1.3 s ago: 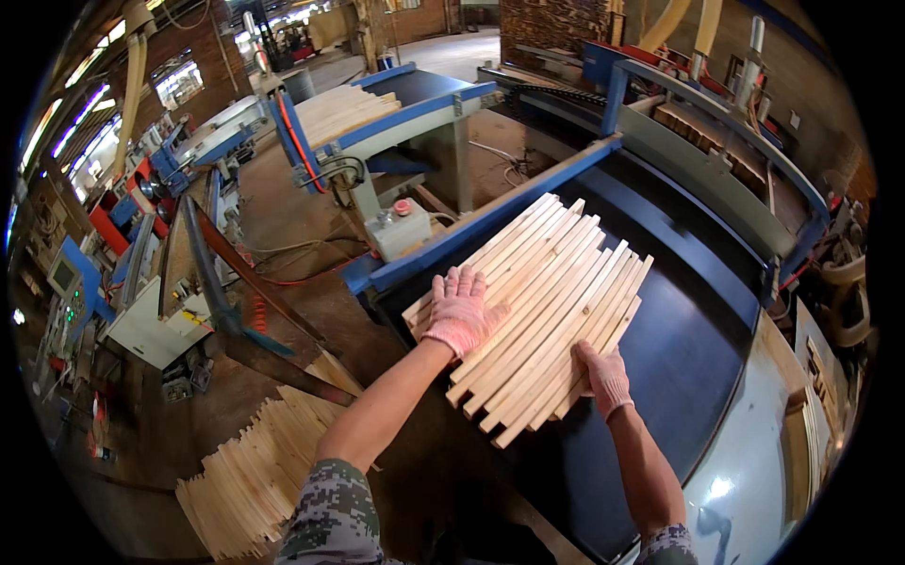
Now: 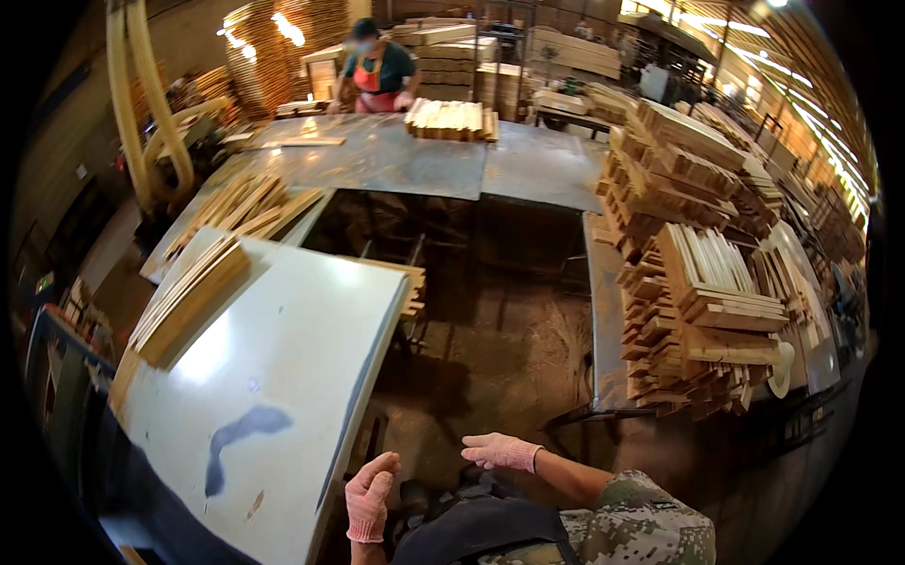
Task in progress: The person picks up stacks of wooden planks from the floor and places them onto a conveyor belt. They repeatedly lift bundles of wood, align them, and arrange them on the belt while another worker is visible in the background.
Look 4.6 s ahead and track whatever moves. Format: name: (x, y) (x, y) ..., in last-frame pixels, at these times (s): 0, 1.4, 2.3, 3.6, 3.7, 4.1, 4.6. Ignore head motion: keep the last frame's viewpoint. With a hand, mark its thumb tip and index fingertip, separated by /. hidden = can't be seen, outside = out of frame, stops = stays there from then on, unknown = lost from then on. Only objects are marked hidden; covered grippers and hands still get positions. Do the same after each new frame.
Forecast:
wide bundle of pale wooden planks: (450, 120) (450, 120) (450, 120) (458, 131) (461, 129) (480, 145) (512, 171)
left hand: (387, 474)/(392, 458) (502, 198)/(499, 206) (430, 156)/(423, 161) (426, 149)/(420, 153) (432, 147)/(423, 150) (459, 169)/(446, 172) (469, 191)/(459, 192)
right hand: (463, 454)/(465, 443) (545, 243)/(548, 246) (496, 147)/(509, 150) (485, 125)/(494, 132) (487, 124)/(496, 131) (524, 151)/(530, 159) (564, 174)/(567, 182)

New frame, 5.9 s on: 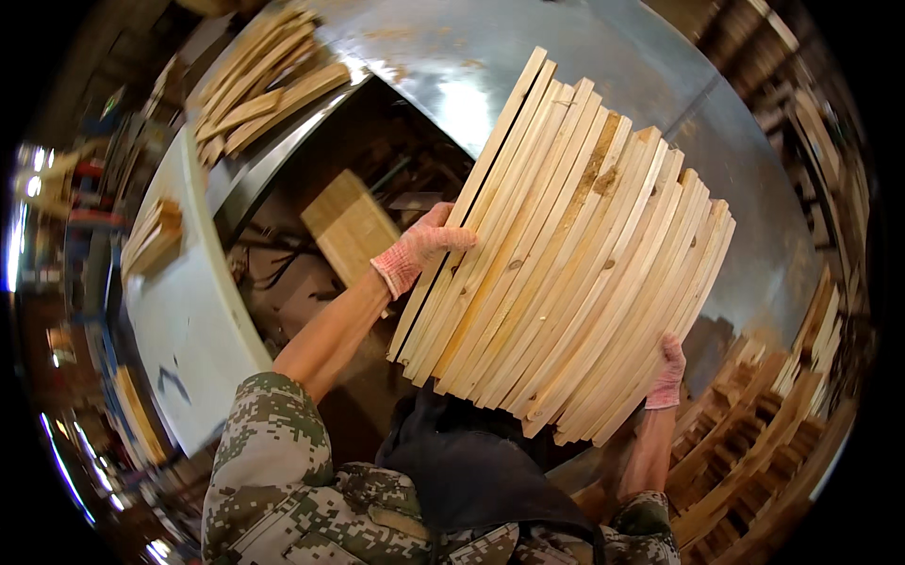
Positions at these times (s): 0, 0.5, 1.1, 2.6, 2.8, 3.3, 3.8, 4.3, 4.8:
wide bundle of pale wooden planks: (566, 261) (555, 247) (491, 273) (465, 214) (465, 212) (447, 215) stops
few pale wooden planks: hidden hidden hidden (412, 231) (398, 239) (563, 236) (634, 155) (625, 116) (640, 147)
left hand: (472, 236)/(472, 212) (437, 254)/(440, 212) (402, 283)/(401, 263) (412, 259)/(364, 248) (402, 253)/(354, 234) (551, 233)/(541, 204) (587, 222)/(584, 191) (587, 229)/(582, 203) (605, 283)/(600, 267)
right hand: (670, 338)/(658, 332) (703, 295)/(687, 283) (613, 234)/(605, 231) (524, 205)/(516, 196) (516, 202)/(520, 194) (566, 244)/(562, 206) (633, 154)/(632, 144) (638, 123)/(637, 108) (618, 170)/(611, 142)

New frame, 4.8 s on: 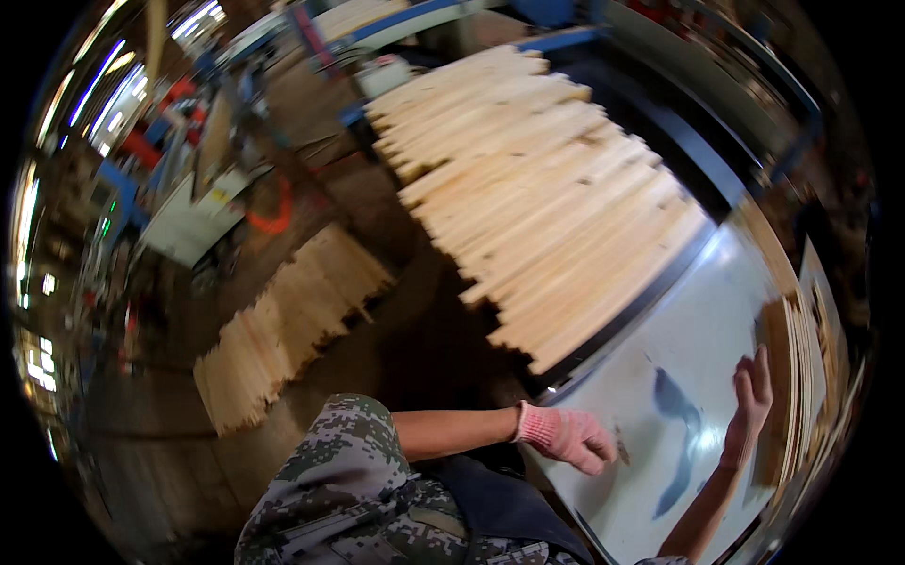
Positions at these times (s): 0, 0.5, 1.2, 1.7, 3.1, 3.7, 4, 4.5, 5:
pair of wooden planks: hidden hidden hidden hidden (213, 346) (167, 280) (168, 217) (365, 51) (504, 115)
left hand: (591, 473)/(606, 461) (325, 408)/(326, 407) (315, 462)/(323, 463) (277, 395)/(264, 402) (357, 476)/(369, 482) (242, 343)/(251, 347) (226, 288)/(238, 288) (324, 233)/(345, 228) (331, 131)/(334, 123)
right hand: (746, 372)/(761, 347) (351, 369)/(370, 353) (349, 291)/(360, 283) (389, 271)/(398, 258) (269, 376)/(272, 375) (247, 347)/(257, 342) (238, 316)/(247, 290) (472, 232)/(508, 246) (548, 209)/(565, 230)

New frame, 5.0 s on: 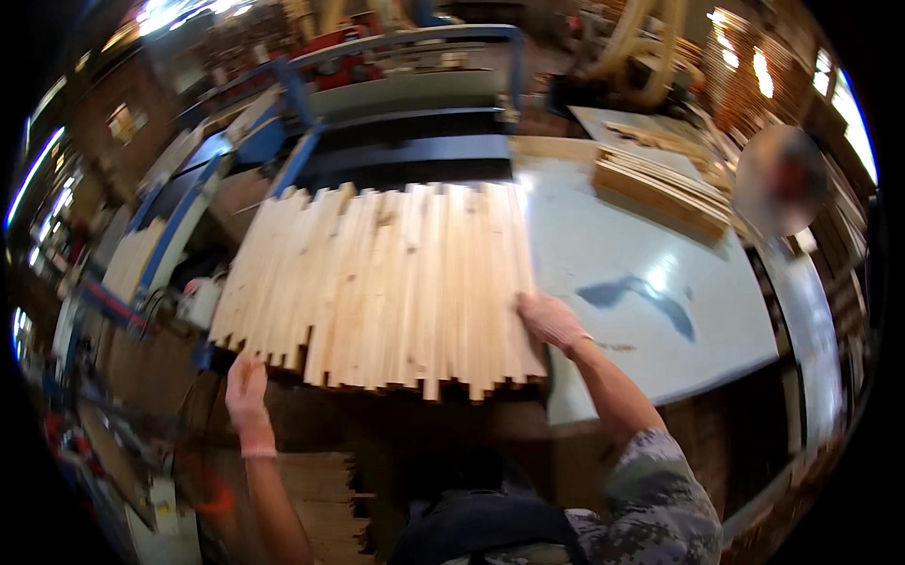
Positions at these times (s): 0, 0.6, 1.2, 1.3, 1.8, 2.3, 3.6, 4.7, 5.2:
pair of wooden planks: (525, 280) (460, 164) (460, 164) (460, 164) (460, 164) hidden hidden hidden hidden
small stack of wooden planks: (667, 186) (667, 186) (667, 186) (667, 186) (667, 186) (667, 186) (667, 186) (659, 290) (615, 306)
left hand: (258, 368)/(246, 352) (216, 295)/(186, 291) (252, 282)/(243, 271) (274, 325)/(281, 314) (390, 497)/(401, 504) (362, 406)/(379, 424) (663, 170)/(645, 151) (671, 296)/(633, 288) (623, 315)/(574, 295)
right hand: (523, 299)/(535, 300) (569, 274)/(580, 258) (575, 260)/(581, 244) (559, 265)/(568, 247) (517, 282)/(530, 258) (537, 338)/(549, 307) (697, 394)/(708, 370) (679, 289)/(678, 276) (634, 291)/(630, 284)

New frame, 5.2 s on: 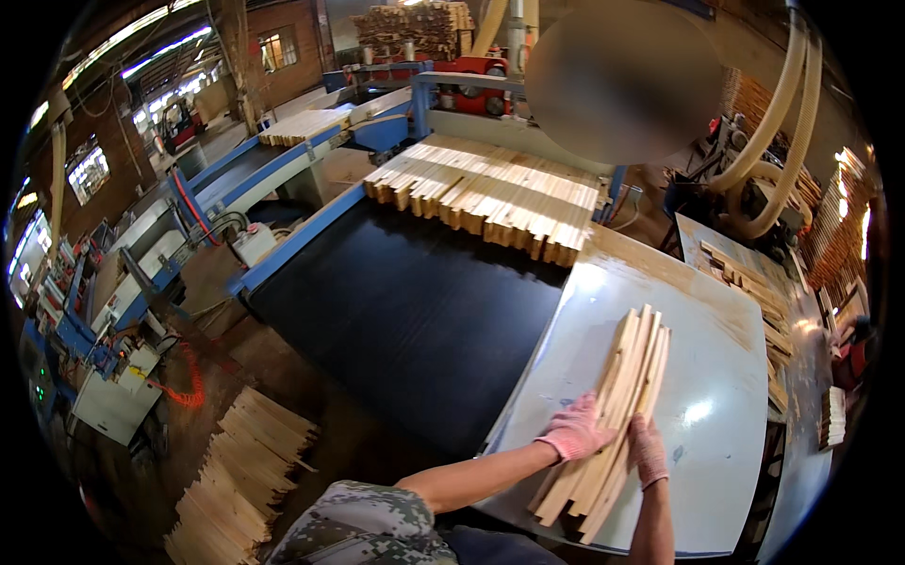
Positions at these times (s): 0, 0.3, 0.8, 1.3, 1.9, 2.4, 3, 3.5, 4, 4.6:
small stack of wooden planks: (615, 421) (617, 421) (617, 420) (623, 412) (621, 408) (622, 410) (606, 423) (616, 419) (606, 417) (432, 303)
left hand: (614, 431)/(587, 394) (610, 444)/(593, 398) (613, 430)/(602, 396) (611, 431)/(602, 395) (612, 430)/(604, 394) (613, 429)/(604, 395) (608, 428)/(605, 396) (601, 434)/(593, 392) (611, 424)/(590, 389) (412, 298)/(421, 277)
right hand: (638, 416)/(640, 409) (644, 415)/(639, 416) (650, 411)/(639, 414) (652, 409)/(640, 411) (650, 407)/(635, 411) (653, 407)/(640, 410) (640, 410)/(627, 415) (637, 411)/(629, 418) (635, 403)/(630, 413) (433, 296)/(458, 309)

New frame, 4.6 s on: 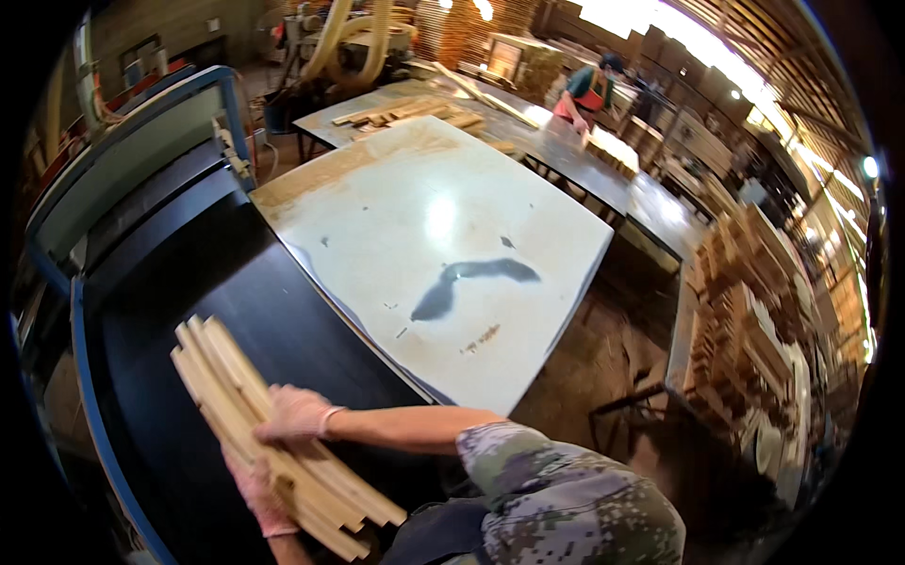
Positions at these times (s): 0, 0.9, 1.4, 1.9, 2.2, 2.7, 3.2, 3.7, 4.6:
small stack of wooden planks: (276, 438) (147, 494) (115, 407) hidden hidden hidden hidden hidden hidden
small bunch of wooden slats: hidden hidden (753, 331) (753, 331) (753, 331) (754, 337) (749, 338) (755, 312) (712, 340)
brownish wooden plank: hidden hidden hidden (747, 352) (747, 352) (747, 352) (751, 350) (762, 328) (732, 355)
large bundle of mixed wooden slats: hidden hidden (745, 313) (745, 313) (745, 313) (745, 313) (745, 313) (745, 313) (728, 343)
left hand: (261, 458)/(229, 431) (164, 508)/(145, 509) (196, 422)/(181, 409) (544, 343)/(542, 331) (653, 321)/(651, 316) (754, 332)/(754, 316) (752, 337)/(747, 320) (764, 320)/(755, 309) (700, 305)/(689, 300)
right hand: (263, 432)/(282, 406) (148, 497)/(165, 477) (330, 450)/(336, 456) (607, 420)/(591, 412) (666, 422)/(654, 419) (747, 373)/(757, 382) (758, 349)/(768, 356) (775, 320)/(782, 315) (767, 348)/(764, 347)

